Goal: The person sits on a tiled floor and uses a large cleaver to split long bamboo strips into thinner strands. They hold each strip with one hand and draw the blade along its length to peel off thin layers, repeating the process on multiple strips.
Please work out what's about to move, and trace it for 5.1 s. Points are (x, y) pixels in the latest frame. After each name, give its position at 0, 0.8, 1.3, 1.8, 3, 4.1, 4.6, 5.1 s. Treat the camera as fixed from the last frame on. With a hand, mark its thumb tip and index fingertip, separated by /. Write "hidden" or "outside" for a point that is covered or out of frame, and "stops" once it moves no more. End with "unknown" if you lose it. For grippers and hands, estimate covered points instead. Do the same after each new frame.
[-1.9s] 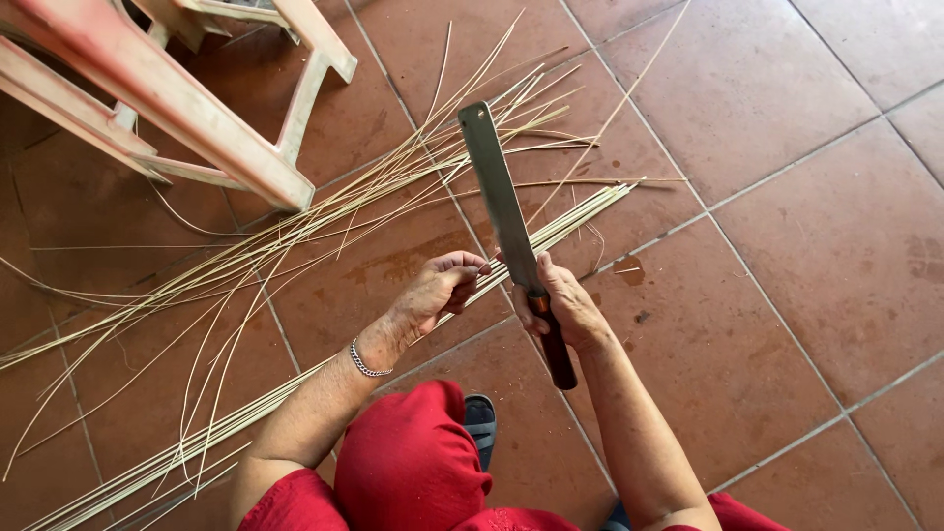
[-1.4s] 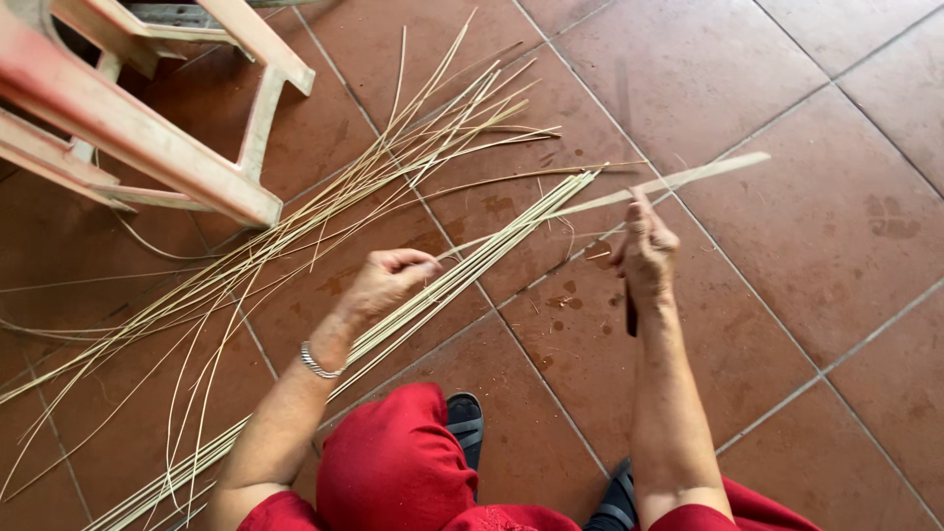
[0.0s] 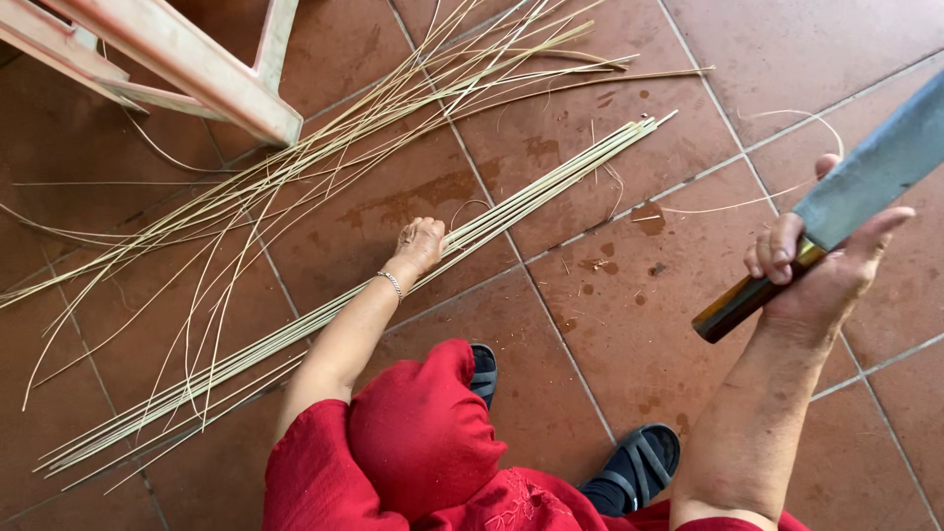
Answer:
large cleaver with wooden handle: (841, 207) (865, 181) (921, 151) (638, 164) (664, 205) (674, 219) (670, 222) (677, 201)
thin bamboo strip: hidden (345, 192) (424, 192) (407, 206) (341, 231) (337, 237) (340, 241) (356, 239)
left hand: (447, 242)/(442, 237) (399, 183)/(404, 184) (398, 191)/(406, 185) (572, 201)/(586, 168) (584, 239)/(578, 231) (586, 256)/(587, 248) (588, 262)/(588, 252) (591, 261)/(595, 246)
right hand: (923, 236)/(818, 188) (889, 209)/(853, 193) (931, 217)/(833, 152) (690, 222)/(608, 203) (713, 267)/(600, 231) (712, 301)/(592, 253) (709, 304)/(591, 258) (720, 269)/(606, 253)

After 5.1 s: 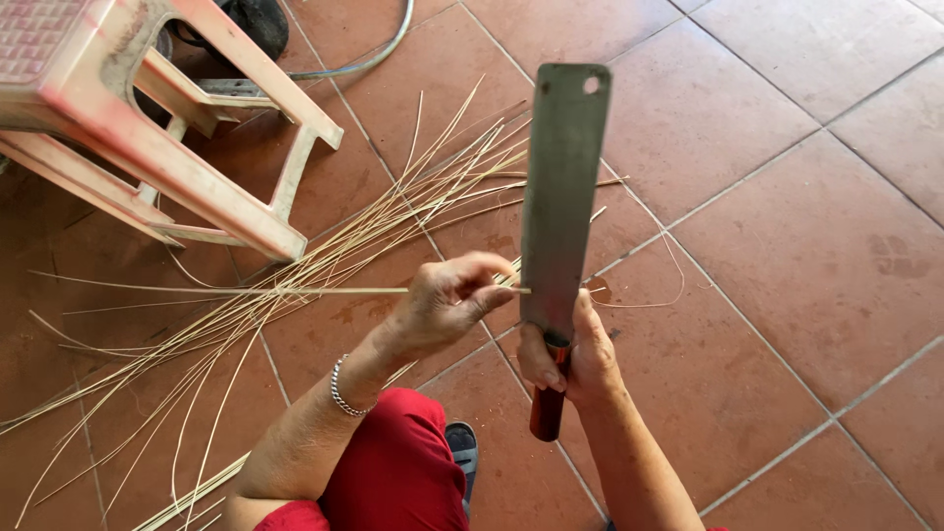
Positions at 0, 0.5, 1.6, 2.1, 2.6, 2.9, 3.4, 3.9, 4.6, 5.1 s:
large cleaver with wooden handle: (556, 243) (572, 240) (587, 240) (546, 246) (532, 238) (560, 250) (612, 244) (553, 255) (585, 239) (638, 233)
thin bamboo strip: (325, 291) (332, 298) (367, 306) (374, 309) (384, 303) (438, 283) (427, 278) (530, 252) (534, 243) (477, 211)
left hand: (506, 296)/(510, 287) (500, 291)/(497, 296) (495, 284)/(487, 301) (537, 276)/(543, 245) (543, 255)/(543, 253) (466, 215)/(481, 220) (359, 182)/(389, 196) (588, 179)/(607, 183) (537, 181)/(536, 184) (331, 93)/(347, 100)
right hand: (596, 288)/(517, 289) (610, 289)/(507, 283) (625, 275)/(525, 272) (585, 266)/(526, 300) (568, 259)/(535, 296) (589, 251)/(540, 261) (641, 241)/(578, 244) (579, 242)/(545, 304) (614, 234)/(568, 258) (668, 232)/(613, 234)

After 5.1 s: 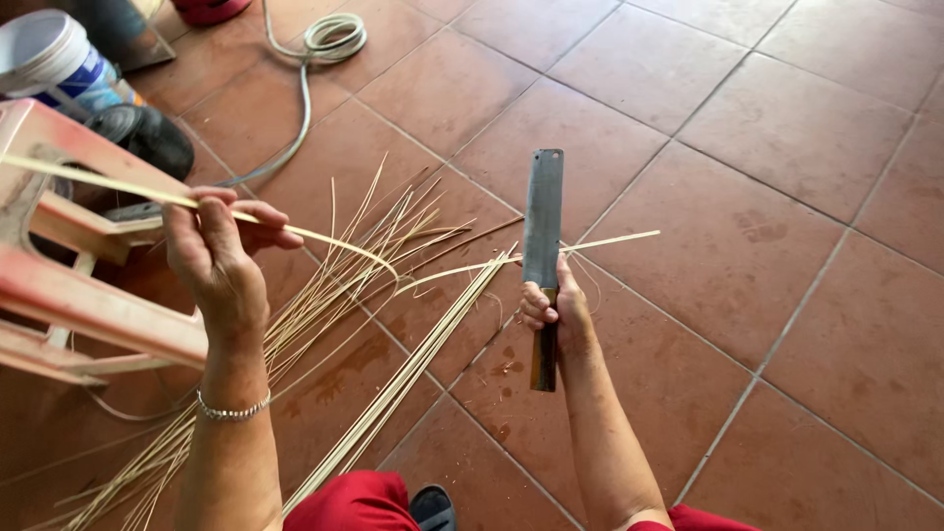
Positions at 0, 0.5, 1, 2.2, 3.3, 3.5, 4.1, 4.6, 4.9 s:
large cleaver with wooden handle: (541, 258) (453, 293) (428, 255) (534, 255) (474, 283) (493, 281) (535, 261) (461, 305) (440, 257)
thin bamboo strip: (391, 270) (463, 265) (522, 263) (424, 260) (506, 276) (406, 244) (414, 248) (449, 233) (510, 275)
left hand: (228, 196)/(245, 198) (426, 226)/(433, 229) (496, 289)/(482, 273) (339, 211)/(368, 231) (459, 261)/(455, 271) (420, 244)/(429, 252) (363, 209)/(383, 224) (461, 245)/(459, 233) (493, 284)/(483, 277)
right hand: (566, 252)/(522, 264) (476, 290)/(437, 307) (459, 301)/(445, 332) (557, 264)/(503, 271) (495, 277)/(476, 306) (515, 275)/(494, 311) (558, 262)/(507, 266) (479, 297)/(457, 317) (477, 299)/(460, 325)

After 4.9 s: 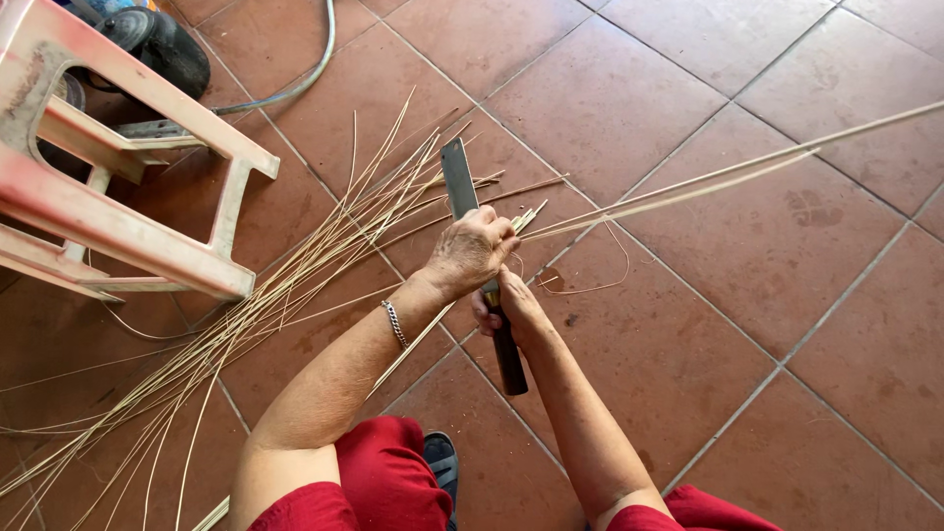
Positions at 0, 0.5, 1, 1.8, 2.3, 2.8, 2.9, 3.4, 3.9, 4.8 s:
large cleaver with wooden handle: (466, 207) (463, 206) (541, 249) (503, 264) (508, 252) (511, 244) (510, 244) (510, 244) (486, 263) (523, 274)
thin bamboo strip: (538, 233) (529, 232) (411, 194) (434, 182) (545, 228) (575, 222) (575, 224) (582, 224) (629, 357) (483, 360)
long tan bamboo strand: hidden hidden hidden hidden hidden hidden hidden hidden (708, 304) (727, 375)
left hand: (520, 241)/(510, 232) (510, 231)/(502, 228) (398, 178)/(405, 182) (422, 168)/(431, 172) (469, 237)/(466, 234) (473, 251)/(468, 259) (474, 251)/(468, 259) (470, 254)/(466, 259) (419, 312)/(414, 301) (421, 322)/(418, 303)
right hand: (501, 255)/(480, 280) (499, 255)/(484, 287) (561, 244)/(534, 256) (522, 258)/(490, 274) (527, 247)/(510, 292) (539, 243)/(480, 244) (538, 245)/(477, 245) (538, 250)/(475, 248) (556, 332)/(452, 309) (614, 380)/(503, 358)

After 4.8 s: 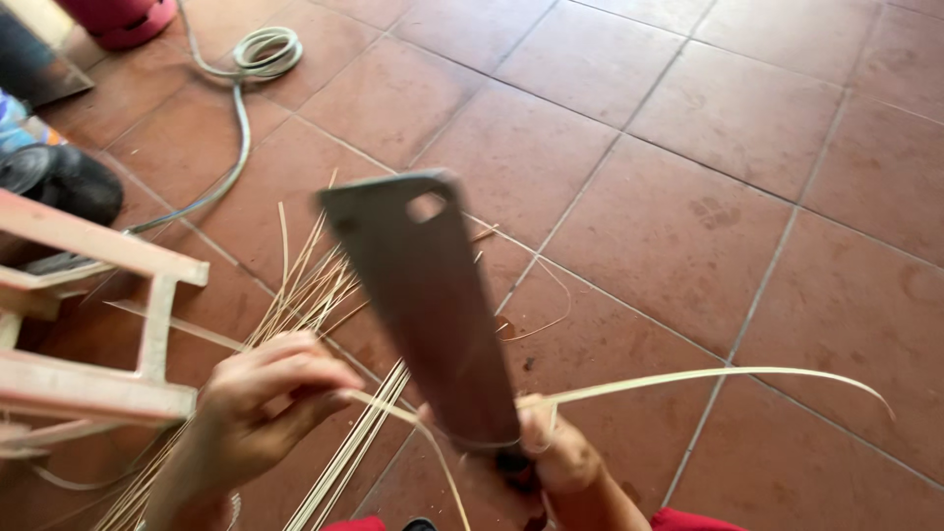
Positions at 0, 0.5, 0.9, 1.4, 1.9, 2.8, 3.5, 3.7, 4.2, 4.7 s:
large cleaver with wooden handle: (443, 332) (519, 250) (522, 257) (542, 277) (537, 285) (572, 267) (459, 350) (445, 364) (411, 395) (480, 331)
thin bamboo strip: (420, 425) (389, 372) (387, 382) (390, 416) (386, 407) (295, 421) (57, 421) (403, 354) (413, 345) (325, 369)
long tan bamboo strand: (649, 381) (569, 248) (562, 235) (572, 255) (582, 261) (593, 253) (549, 323) (523, 297) stops
left hand: (353, 402)/(347, 384) (349, 342)/(347, 335) (338, 335)/(337, 333) (349, 345)/(349, 343) (345, 338)/(353, 326) (222, 292)/(237, 301) (111, 425)/(105, 432) (64, 437)/(52, 448) (425, 329)/(409, 321) (299, 386)/(302, 381)
right hand: (542, 414)/(443, 417) (559, 280)/(488, 281) (548, 262)/(501, 261) (561, 272)/(522, 274) (550, 276)/(517, 282) (583, 268)/(552, 273) (465, 339)/(469, 368) (451, 358)/(453, 383) (424, 400)/(429, 393) (486, 327)/(484, 343)

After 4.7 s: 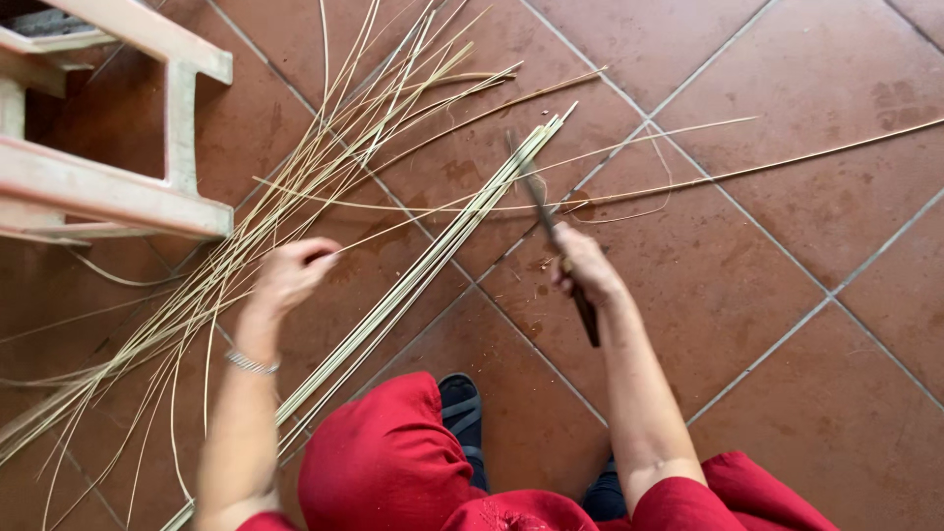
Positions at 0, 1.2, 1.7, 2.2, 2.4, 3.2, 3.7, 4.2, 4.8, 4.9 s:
large cleaver with wooden handle: (549, 229) (524, 199) (534, 227) (528, 229) (531, 232) (520, 239) (519, 241) (509, 242) (514, 239) (514, 235)
thin bamboo strip: (361, 240) (305, 305) (273, 333) (266, 334) (265, 339) (258, 341) (260, 349) (255, 352) (247, 352) (247, 351)
left hand: (333, 257)/(335, 249) (474, 226)/(488, 226) (481, 261)/(487, 251) (478, 271)/(481, 268) (480, 272)/(484, 270) (477, 277)/(483, 275) stops
right hand: (558, 227)/(549, 242) (559, 219)/(512, 255) (580, 263)/(498, 257) (574, 261)/(491, 270) (576, 262)/(493, 275) (567, 269)/(483, 281) (565, 279)/(481, 280) (555, 268)/(483, 287) (560, 257)/(478, 274) (559, 257)/(481, 276)

